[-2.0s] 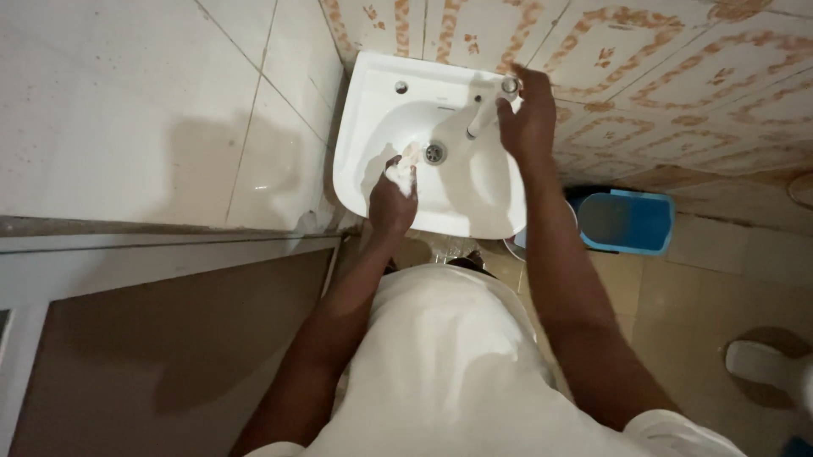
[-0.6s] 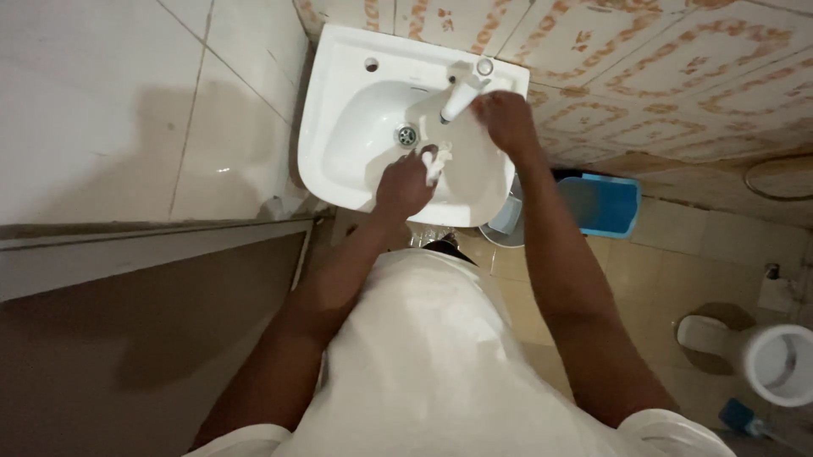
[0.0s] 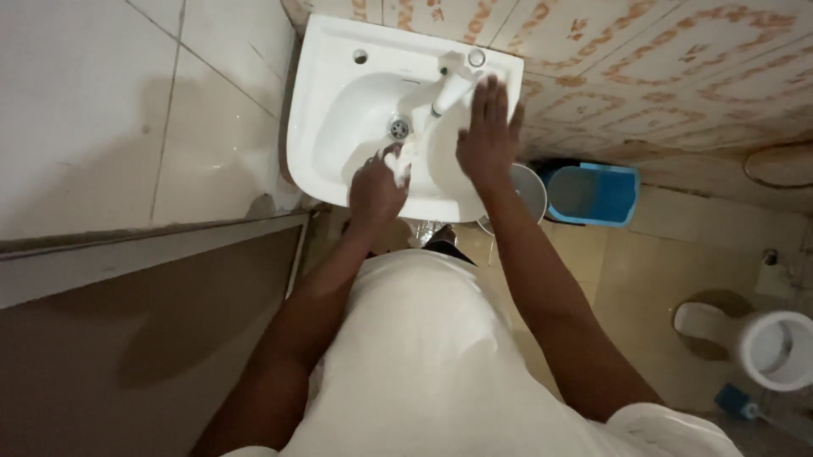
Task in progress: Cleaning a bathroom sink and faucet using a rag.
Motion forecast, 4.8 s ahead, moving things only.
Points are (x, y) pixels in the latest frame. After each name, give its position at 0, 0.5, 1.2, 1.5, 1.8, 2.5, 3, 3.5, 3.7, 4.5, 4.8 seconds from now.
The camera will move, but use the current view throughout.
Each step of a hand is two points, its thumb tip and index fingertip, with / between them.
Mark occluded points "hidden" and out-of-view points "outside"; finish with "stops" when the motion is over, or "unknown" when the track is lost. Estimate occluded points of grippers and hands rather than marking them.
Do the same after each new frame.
white rag: (400, 161) (400, 161) (369, 155) (379, 152) (378, 154) (393, 154) (391, 147) (461, 93) (444, 100) (480, 64) (482, 79)
left hand: (409, 169)/(395, 147) (406, 171)/(388, 154) (377, 160)/(356, 153) (386, 161)/(366, 149) (387, 160)/(368, 142) (396, 170)/(381, 154) (396, 159)/(384, 141) (418, 153)/(414, 130) (422, 162)/(418, 134) (368, 183)/(355, 184) (370, 180)/(356, 185)
right hand: (463, 131)/(483, 80) (458, 195)/(473, 163) (431, 154)/(433, 140) (452, 105)/(441, 105) (452, 96)/(449, 108) (450, 53)/(435, 65) (465, 115)/(470, 113) (459, 98)/(466, 88) (441, 105)/(449, 89) (504, 62)/(497, 44) (492, 91)/(501, 67)

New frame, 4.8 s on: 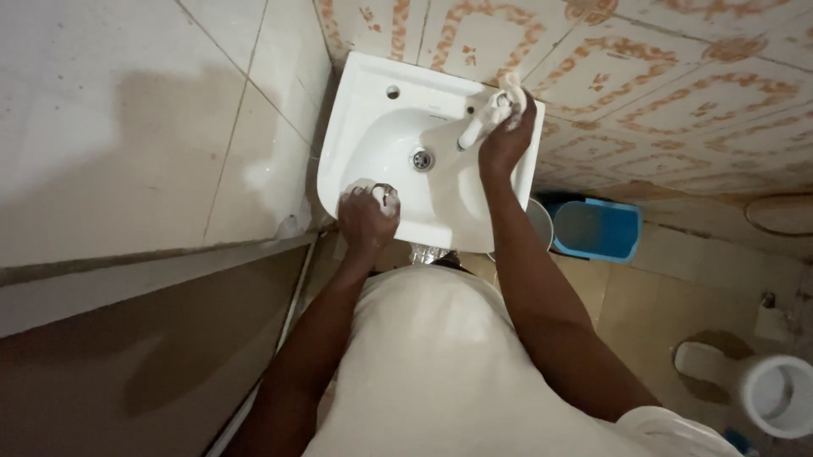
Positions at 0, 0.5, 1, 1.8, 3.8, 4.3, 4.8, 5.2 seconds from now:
white rag: (507, 102) (492, 117) hidden hidden (547, 70) hidden hidden hidden
left hand: (396, 191)/(381, 196) (398, 190)/(388, 197) (406, 191)/(393, 193) (414, 193)/(397, 194) unknown
right hand: (516, 113)/(525, 91) (485, 124)/(496, 123) (491, 107)/(505, 81) (486, 112)/(484, 106) (499, 125)/(556, 104) unknown

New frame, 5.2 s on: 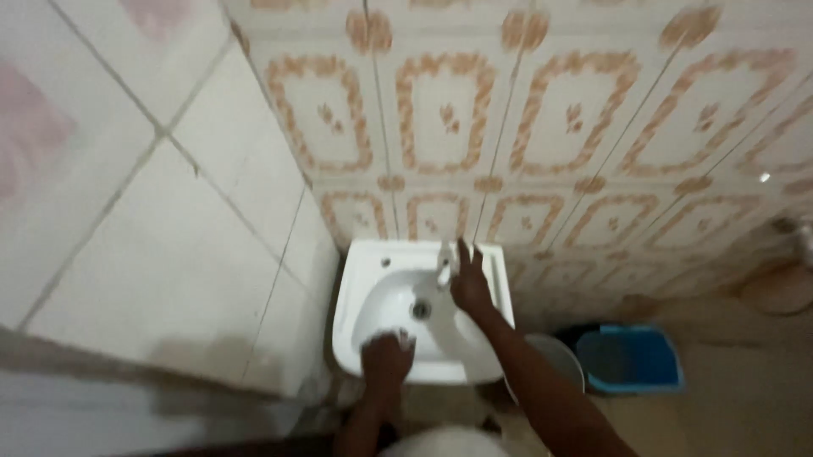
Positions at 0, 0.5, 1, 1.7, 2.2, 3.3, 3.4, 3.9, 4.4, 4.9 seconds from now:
white rag: hidden (469, 243) (423, 291) (476, 249) (459, 258) (475, 283) (476, 283) (474, 267) (471, 277) (444, 356)
left hand: (414, 340)/(394, 346) (409, 340)/(398, 341) (406, 339)/(400, 339) (414, 340)/(403, 340) (423, 344)/(406, 349) (447, 293)/(442, 268) (450, 289)/(443, 266) (446, 299)/(438, 293) (448, 312)/(446, 305) (425, 296)/(429, 302)
right hand: (461, 278)/(464, 239) (461, 256)/(479, 226) (437, 293)/(423, 282) (474, 261)/(482, 240) (463, 280)/(464, 266) (478, 296)/(480, 285) (480, 303)/(481, 297) (478, 272)/(474, 263) (466, 280)/(468, 267) (457, 374)/(453, 360)

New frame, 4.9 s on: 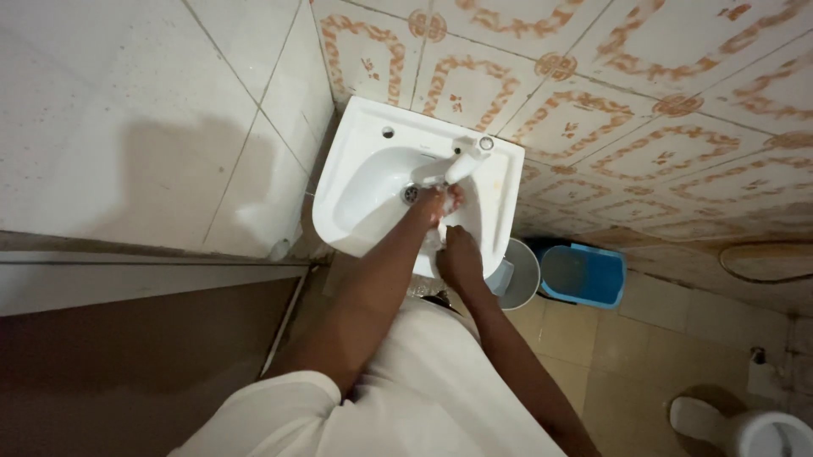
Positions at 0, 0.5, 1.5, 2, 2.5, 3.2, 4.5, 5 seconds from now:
white rag: (443, 232) (516, 175) (526, 144) stops
left hand: (437, 168)/(440, 175) (433, 175)/(430, 186) (369, 205)/(367, 208) (347, 217)/(333, 186) (371, 173)/(357, 123) (378, 155)/(348, 96) (350, 144)/(337, 148) (322, 183)/(324, 193)
right hand: (447, 251)/(447, 238) (505, 192)/(518, 175) (444, 166)/(435, 166) (400, 154)/(390, 157) (418, 150)/(405, 144) (430, 177)/(428, 182) (440, 178)/(436, 182) (358, 167)/(338, 172)

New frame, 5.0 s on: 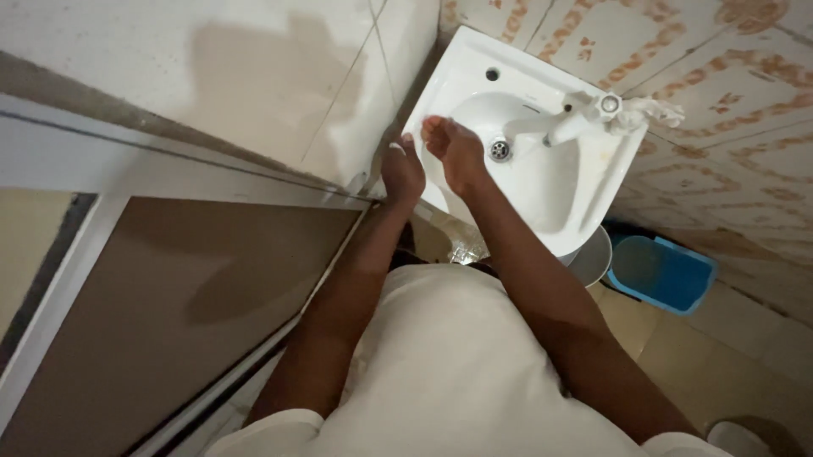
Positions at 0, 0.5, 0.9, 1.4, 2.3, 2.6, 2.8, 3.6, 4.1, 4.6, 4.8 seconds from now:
left hand: (408, 134)/(405, 145) (449, 166)/(429, 137) (461, 182)/(449, 185) (456, 169)/(445, 171) (453, 168)/(460, 144) (453, 173)/(453, 170) (459, 175)/(457, 175) (470, 189)/(460, 188) (491, 203)/(478, 201) (499, 202)/(487, 200) (491, 190)/(477, 195)
right hand: (450, 120)/(429, 123) (535, 128)/(528, 133) (532, 139)/(522, 135) (474, 156)/(454, 156) (480, 215)/(493, 214) (539, 210)/(545, 202) (545, 159)/(544, 151) (562, 157)/(547, 155) (546, 150)/(536, 149) (550, 162)/(540, 165) (532, 170)/(526, 182)

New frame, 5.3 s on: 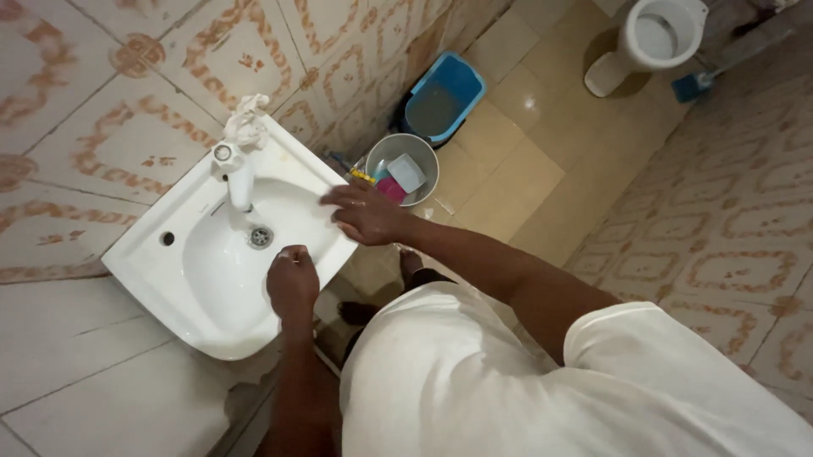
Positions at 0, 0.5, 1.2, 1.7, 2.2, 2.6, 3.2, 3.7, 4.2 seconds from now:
white rag: (246, 121) (246, 121) (246, 121) (246, 121) (246, 121) (246, 121) (235, 110) (276, 117) (390, 186)
left hand: (301, 251)/(302, 250) (288, 267)/(288, 268) (242, 309)/(221, 300) (272, 306)/(259, 306) (257, 299)/(256, 303) (249, 303)/(252, 312) (237, 306)/(244, 309) (245, 298)/(252, 302) (259, 198)/(267, 196)
right hand: (343, 228)/(337, 223) (291, 200)/(269, 183) (279, 341)/(263, 322) (290, 286)/(314, 266) (272, 202)/(267, 210) (251, 192)/(247, 202) (244, 124)/(248, 118) (277, 132)/(280, 113) (387, 190)/(383, 184)

